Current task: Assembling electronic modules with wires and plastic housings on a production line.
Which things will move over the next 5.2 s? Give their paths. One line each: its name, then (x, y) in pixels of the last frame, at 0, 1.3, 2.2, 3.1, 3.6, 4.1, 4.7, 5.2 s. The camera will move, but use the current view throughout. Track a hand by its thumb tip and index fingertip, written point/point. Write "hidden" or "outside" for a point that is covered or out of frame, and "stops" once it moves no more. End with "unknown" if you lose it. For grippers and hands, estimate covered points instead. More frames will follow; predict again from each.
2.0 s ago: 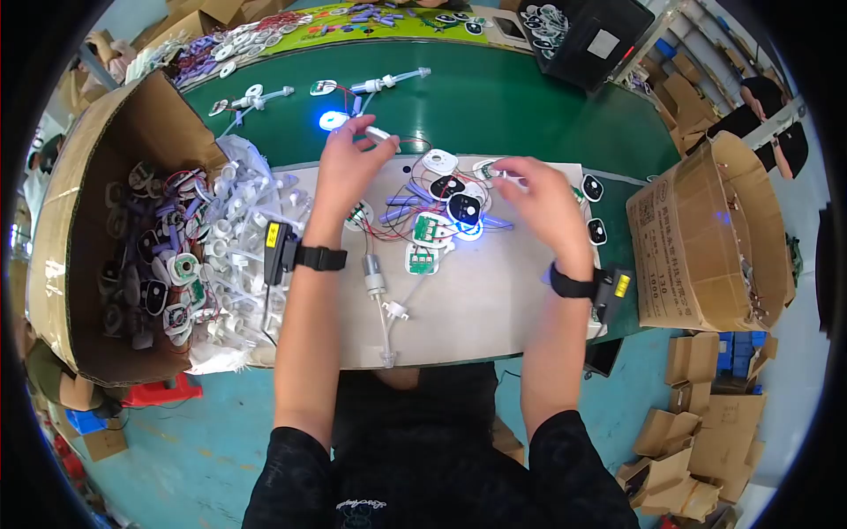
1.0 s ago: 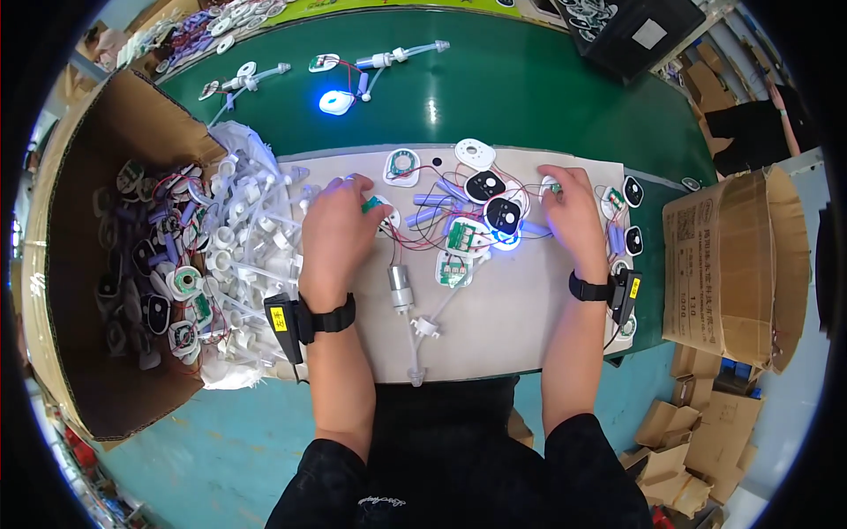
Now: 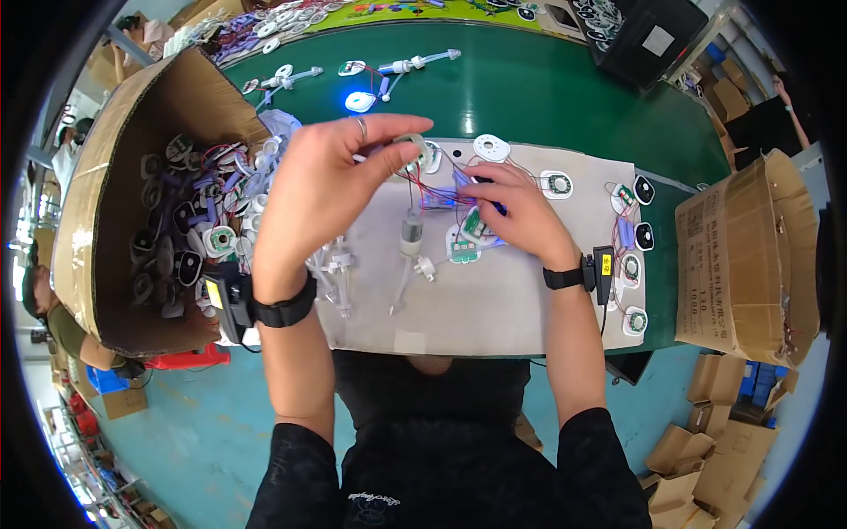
green connector board wired to pump and tube: (410, 152) (364, 172) (368, 166) stops
left hand: (407, 151)/(415, 127) (356, 159)/(352, 146) (449, 223)/(442, 207) (449, 205)/(444, 202) (442, 195)/(438, 197) (451, 202)/(445, 199) (457, 200)/(452, 197) (459, 199)/(453, 197)
right hand: (487, 203)/(469, 187) (497, 218)/(480, 184) (687, 183)/(688, 140) (771, 241)/(769, 229) (748, 352)/(749, 349) (755, 326)/(756, 321) (762, 317)/(769, 302) (761, 324)/(772, 281)

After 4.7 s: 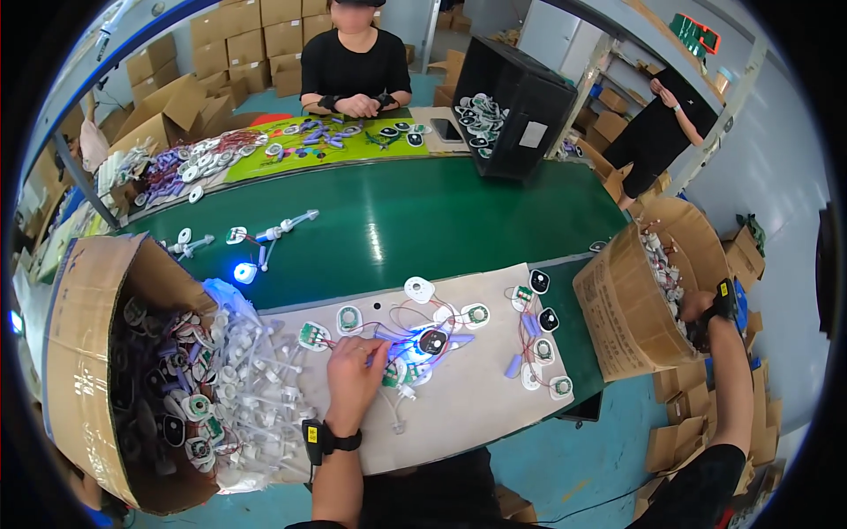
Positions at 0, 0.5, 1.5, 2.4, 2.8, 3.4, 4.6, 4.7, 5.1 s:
bunch of small silver pump motors: hidden hidden hidden (767, 249) (493, 284) (549, 289) (539, 289) (539, 289) (531, 297)
silver pump motor with red wire: hidden hidden hidden hidden hidden hidden (551, 280) (553, 283) (529, 310)
right hand: (685, 315)/(688, 299) (686, 322)/(684, 283) (675, 307)/(663, 277) (759, 238)/(776, 209) (488, 276)/(512, 256) (538, 286)/(563, 261) (536, 287)/(544, 274) (535, 286)/(543, 277) (511, 316)/(518, 300)

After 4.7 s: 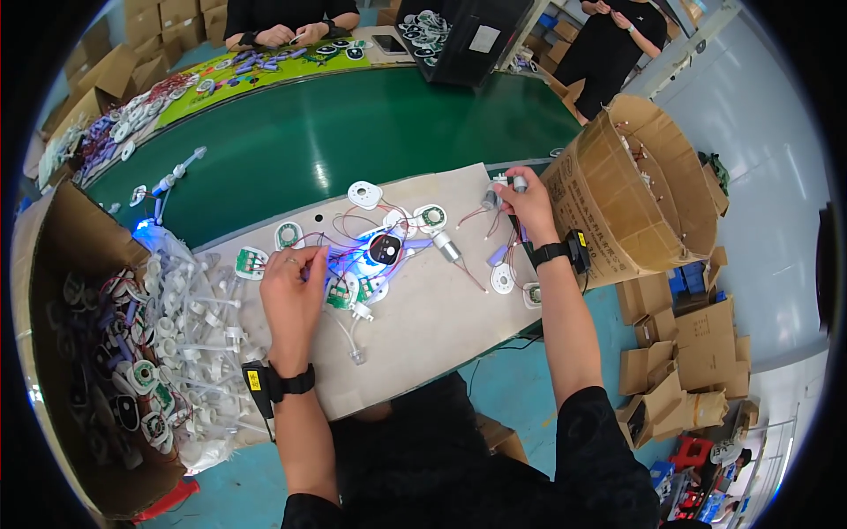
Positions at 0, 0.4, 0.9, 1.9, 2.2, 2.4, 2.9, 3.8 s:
silver pump motor with red wire: (517, 183) (494, 207) (527, 204) (407, 178) (407, 174) (405, 173) (406, 168) (377, 194)
clear tube with white plastic fitting: hidden hidden hidden hidden (213, 336) (242, 243) (293, 225) (319, 233)
left hand: (323, 255)/(318, 254) (325, 253)/(320, 252) (335, 254)/(333, 251) (267, 353)/(243, 352) (211, 326)/(215, 310) (261, 228)/(263, 217) (308, 216)/(311, 212) (342, 236)/(320, 208)
right hand: (498, 186)/(506, 177) (475, 214)/(481, 196) (506, 197)/(514, 181) (419, 182)/(395, 150) (424, 170)/(395, 145) (423, 164)/(405, 155) (417, 185)/(402, 153) (379, 198)/(371, 185)

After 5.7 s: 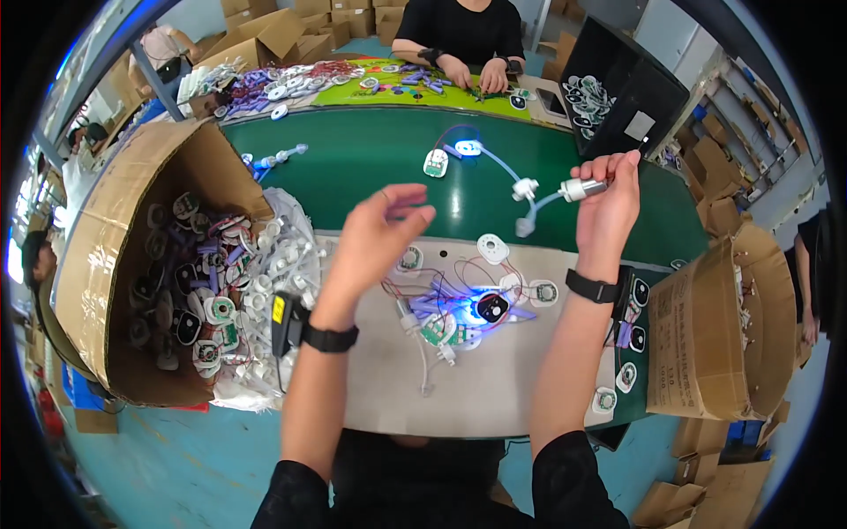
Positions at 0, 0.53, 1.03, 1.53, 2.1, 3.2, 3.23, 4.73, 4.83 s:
silver pump motor with red wire: (585, 188) (574, 214) hidden hidden hidden hidden hidden hidden hidden
clear tube with white plastic fitting: (525, 189) (569, 221) (532, 222) hidden hidden hidden hidden hidden hidden
white circuit board module with blue LED and battery: (435, 163) (423, 164) (438, 182) (448, 173) (448, 185) (450, 180) stops
left hand: (430, 213)/(423, 186) (429, 169)/(409, 155) (438, 182)/(429, 165) (443, 178)/(452, 175) (450, 181)/(451, 187) (445, 183)/(446, 169) stops
right hand: (633, 159)/(605, 169) (580, 151)/(570, 141) (514, 165)/(511, 159) (476, 179)/(476, 178) (462, 187)/(462, 180) stops

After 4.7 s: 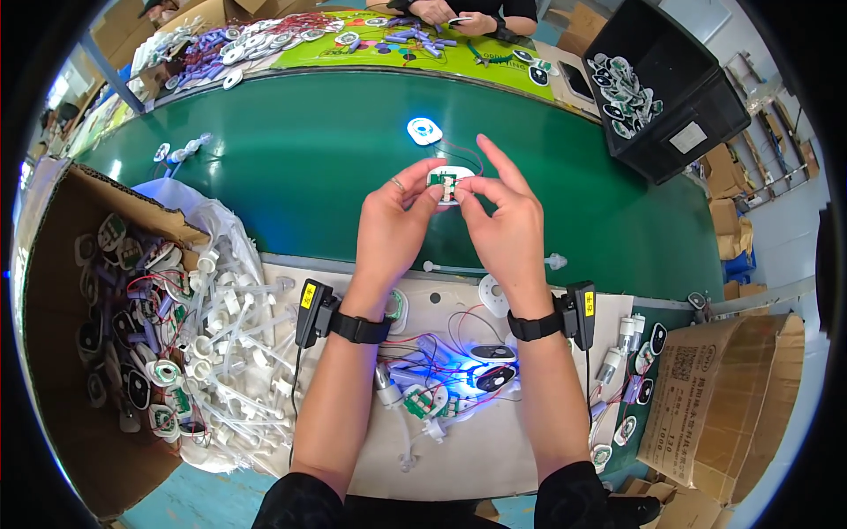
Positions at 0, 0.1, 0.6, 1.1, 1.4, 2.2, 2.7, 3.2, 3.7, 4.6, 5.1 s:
silver pump motor with red wire: hidden hidden hidden (472, 209) (406, 166) (360, 154) stops
clear tube with white plastic fitting: hidden hidden hidden (501, 238) (427, 195) (405, 196) (372, 197) stops
white circuit board module with blue LED and battery: (450, 185) (449, 186) (444, 192) (422, 157) (363, 115) (304, 138) stops
left hand: (442, 189)/(443, 161) (441, 189)/(444, 161) (437, 192)/(439, 167) (406, 153)/(402, 132) (355, 112)/(356, 97) (452, 206)/(452, 182) (394, 297)/(403, 280) (403, 302)/(412, 286) (380, 292)/(389, 274) (349, 266)/(355, 248) (363, 276)/(367, 255)
right hand: (464, 193)/(462, 186) (463, 193)/(460, 188) (461, 201)/(459, 194) (516, 205)/(511, 172) (587, 199)/(589, 169) (652, 233)/(652, 207) (785, 372)/(786, 358) (737, 409)/(744, 394) (729, 443)/(726, 426) (798, 390)/(787, 396) (791, 415)/(797, 370)

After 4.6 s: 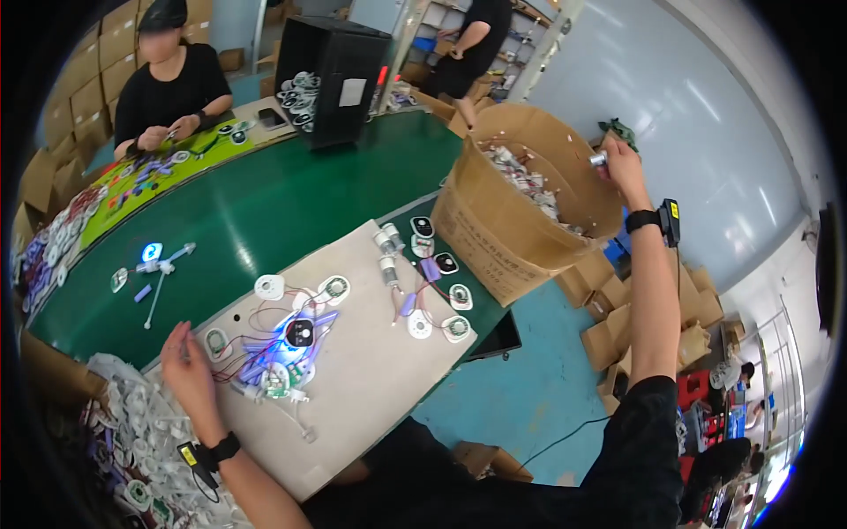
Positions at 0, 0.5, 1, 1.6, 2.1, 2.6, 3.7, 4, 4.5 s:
silver pump motor with red wire: (601, 160) (496, 143) (338, 249) (321, 259) (317, 259) (329, 250) (244, 225) (235, 234) (235, 236)
clear tube with white plastic fitting: hidden hidden hidden (208, 434) (201, 437) (128, 351) (219, 271) (223, 286) (225, 288)
left hand: (188, 334)/(186, 323) (197, 333)/(192, 320) (168, 346)/(158, 334) (190, 423)/(181, 420) (210, 443)/(191, 433) (131, 352)/(126, 320) (209, 266)/(209, 255) (217, 265)/(212, 250) (219, 267)/(216, 259)
right hand: (607, 144)/(605, 158) (517, 142)/(491, 123) (328, 241)/(330, 232) (307, 268)/(313, 237) (304, 270)/(307, 239) (310, 259)/(320, 236) (244, 223)/(240, 216) (235, 227)/(233, 227) (234, 228)/(232, 228)

